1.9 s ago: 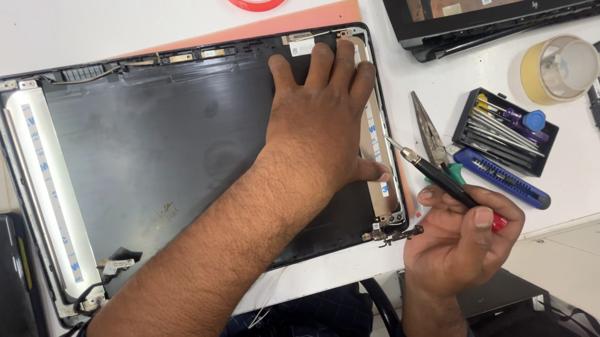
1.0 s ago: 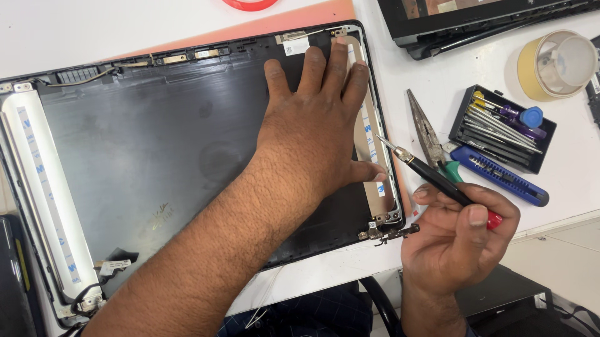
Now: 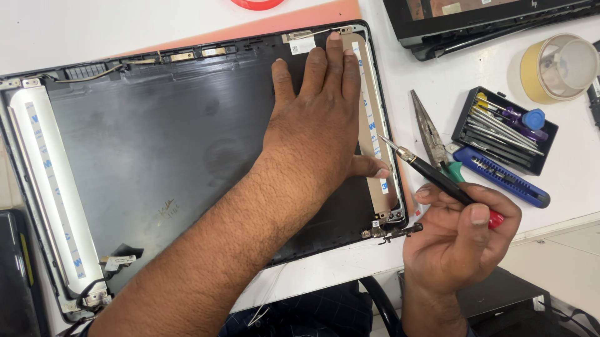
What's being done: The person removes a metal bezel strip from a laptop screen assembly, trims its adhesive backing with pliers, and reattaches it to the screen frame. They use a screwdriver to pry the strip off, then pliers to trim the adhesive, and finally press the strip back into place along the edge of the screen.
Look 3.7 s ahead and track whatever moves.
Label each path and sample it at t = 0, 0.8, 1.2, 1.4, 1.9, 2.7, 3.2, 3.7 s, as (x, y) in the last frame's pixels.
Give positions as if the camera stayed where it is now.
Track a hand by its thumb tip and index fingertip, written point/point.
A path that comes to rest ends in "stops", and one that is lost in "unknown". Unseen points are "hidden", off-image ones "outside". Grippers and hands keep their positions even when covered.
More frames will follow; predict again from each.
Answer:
black screwdriver with red cap: (442, 182) (444, 173) (447, 171) (450, 171) (454, 172) (437, 157) (434, 151) (439, 170)
metal strip with blue-and-white adhesive tape: (369, 124) (373, 117) (375, 116) (378, 116) (379, 116) (355, 116) (356, 125) (319, 90)
left hand: (379, 178)/(351, 55) (383, 169)/(350, 48) (384, 167)/(353, 45) (389, 166)/(356, 45) (387, 164)/(368, 48) (347, 133)/(357, 121) (348, 137)/(367, 118) (327, 85)/(316, 70)
right hand: (483, 209)/(473, 193) (489, 200)/(476, 185) (493, 200)/(480, 185) (497, 200)/(483, 185) (499, 198)/(485, 183) (472, 177)/(463, 167) (470, 171)/(461, 163) (473, 193)/(463, 184)

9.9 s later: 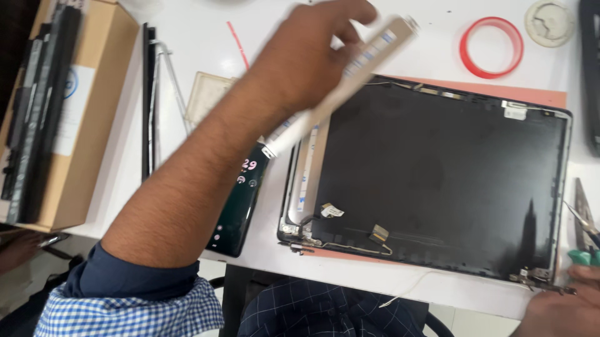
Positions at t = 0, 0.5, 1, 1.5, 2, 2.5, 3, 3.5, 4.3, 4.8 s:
black screwdriver with red cap: (589, 231) outside (542, 230) (373, 243) (352, 233) (350, 237) (348, 242) (347, 246) (370, 251) (371, 252)
metal strip with blue-and-white adhesive tape: (339, 86) (421, 158) (419, 164) stops
left hand: (350, 51)/(362, 23) (418, 133)/(427, 99) (318, 241)/(316, 232) (312, 231)/(316, 232) (311, 234)/(311, 233) (322, 209)/(317, 213) (335, 241)/(328, 231) (336, 266)/(325, 249) (340, 272)/(325, 255) (341, 275)/(326, 258)
right hand: (599, 282)/(595, 281) outside (579, 279)/(558, 250) (383, 245)/(389, 238) (345, 242)/(356, 229) (310, 229)/(337, 219) (322, 245)/(349, 239) (354, 278)/(348, 244) (383, 285)/(378, 252) (388, 298)/(376, 250)

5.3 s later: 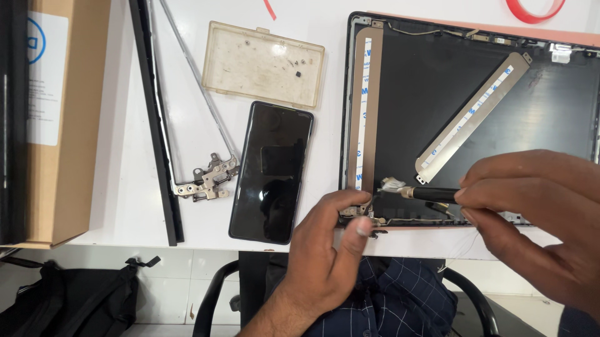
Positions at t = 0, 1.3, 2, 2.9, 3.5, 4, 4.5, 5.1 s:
black screwdriver with red cap: (450, 196) outside outside outside outside outside (472, 37) (542, 116)
left hand: (366, 222)/(364, 200) (278, 99)/(277, 93) (353, 142)/(335, 101) (365, 162)/(351, 112) (363, 152)/(353, 110) (362, 150)/(351, 109) (372, 92)/(366, 76) (338, 113)/(317, 117)
right hand: (468, 216)/(464, 196) outside outside outside outside outside (483, 54)/(492, 18) (541, 123)/(555, 113)

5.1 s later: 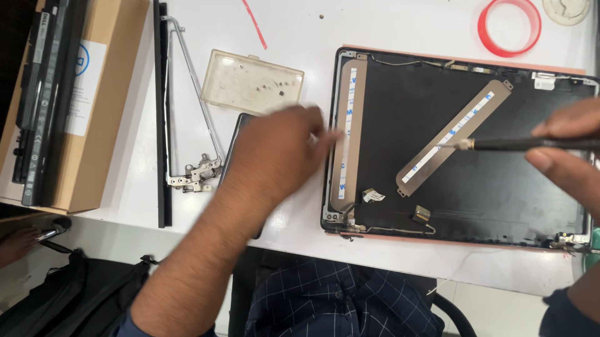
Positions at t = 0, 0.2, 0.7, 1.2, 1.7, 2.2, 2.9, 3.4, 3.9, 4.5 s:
black screwdriver with red cap: (530, 144) (532, 176) (545, 196) (518, 184) (569, 189) hidden hidden hidden hidden hidden
metal strip with blue-and-white adhesive tape: (454, 138) (454, 138) (454, 138) (454, 138) (454, 138) (446, 132) (413, 140) (356, 131) (361, 148) (352, 143)
metal strip with blue-and-white adhesive tape: (348, 135) (351, 135) (349, 131) (337, 132) (317, 127) (304, 146) (317, 140) stops
left hand: (325, 129)/(308, 132) (335, 148)/(320, 144) (328, 144)/(327, 118) (316, 129)/(309, 93) (301, 120)/(291, 80) (296, 138)/(290, 112) (333, 161)/(324, 129) (346, 189)/(334, 153) (344, 201)/(343, 175) (344, 197)/(342, 175)
right hand: (529, 151)/(542, 142) (544, 183)/(561, 185) (554, 204)/(574, 196) (534, 191)/(549, 176) outside (455, 127)/(442, 106) (434, 147)/(408, 132) (361, 139)/(363, 113) (381, 121)/(393, 78) (350, 131)/(359, 86)

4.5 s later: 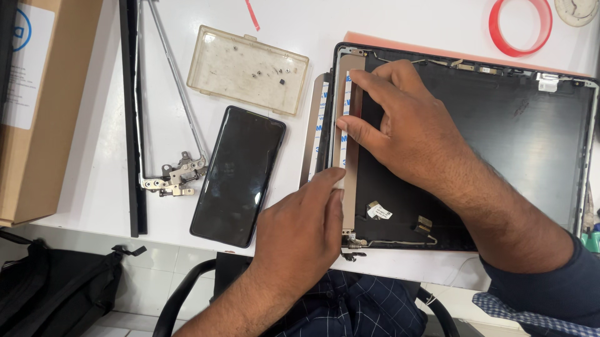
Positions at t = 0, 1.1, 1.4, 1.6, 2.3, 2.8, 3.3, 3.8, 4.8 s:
black screwdriver with red cap: hidden (414, 124) (420, 131) (423, 133) (427, 164) (406, 164) (471, 178) (531, 196) outside
metal strip with blue-and-white adhesive tape: (349, 142) (349, 141) (349, 140) (349, 140) (351, 140) (349, 140) (400, 180) (393, 170) outside
black laptop screen back cover: (459, 153) (458, 152) (458, 152) (458, 152) (458, 152) (458, 152) (458, 152) (458, 152) (402, 147)
left hand: (338, 199)/(336, 175) (335, 198)/(336, 166) (335, 193)/(331, 162) (336, 194)/(326, 159) (334, 196)/(332, 160) (337, 193)/(322, 151) (358, 231)/(317, 144) (315, 201)/(314, 157) (357, 249)/(387, 232)
right hand: (346, 127)/(357, 78) (359, 109)/(371, 57) (370, 105)/(368, 60) (373, 108)/(372, 61) (378, 154)/(381, 109) (358, 130)/(374, 73) (413, 174)/(380, 124) (458, 163)/(483, 115) outside

